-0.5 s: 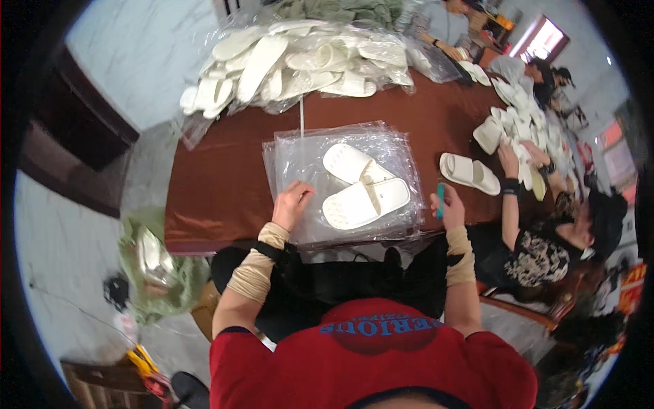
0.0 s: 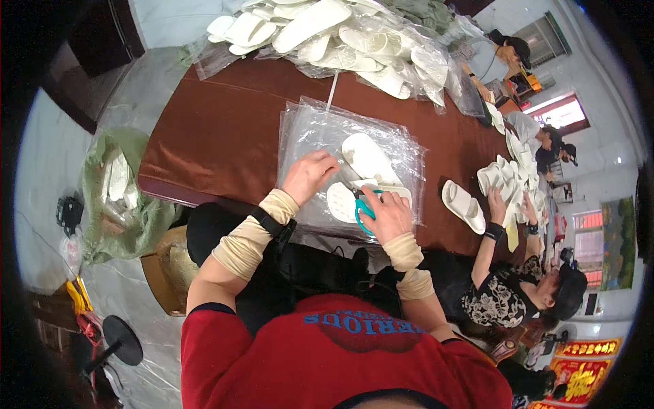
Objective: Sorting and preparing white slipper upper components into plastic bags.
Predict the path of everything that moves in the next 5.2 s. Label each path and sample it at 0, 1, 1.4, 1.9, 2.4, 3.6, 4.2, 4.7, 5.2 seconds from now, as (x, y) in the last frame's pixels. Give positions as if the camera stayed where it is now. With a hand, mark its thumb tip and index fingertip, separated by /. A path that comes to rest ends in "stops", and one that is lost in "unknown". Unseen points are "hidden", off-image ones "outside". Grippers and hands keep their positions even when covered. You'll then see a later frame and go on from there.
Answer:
teal-handled scissors: (363, 207) (433, 201) (433, 201) (433, 201) (433, 201) (433, 201) (433, 201) (433, 201) hidden
white slipper: (366, 201) (366, 201) (364, 197) (376, 213) (398, 206) (379, 216) (348, 201) (459, 161) (458, 164)
white slipper: (371, 163) (371, 163) (371, 163) (371, 163) (364, 171) (351, 188) (337, 167) (449, 174) (450, 164)
left hand: (334, 171)/(333, 167) (150, 259)/(151, 256) (149, 261)/(142, 258) (323, 174)/(325, 152) (314, 174)/(314, 153) (308, 174)/(318, 149) (310, 173)/(309, 149) (308, 177)/(305, 152) (305, 182)/(300, 157)
right hand: (364, 215)/(367, 189) (409, 194)/(409, 188) (382, 199)/(379, 193) (388, 211)/(393, 203) (401, 221)/(401, 207) (387, 230)/(389, 218) (349, 208)/(356, 197) (446, 150)/(451, 149) (389, 69)/(397, 56)

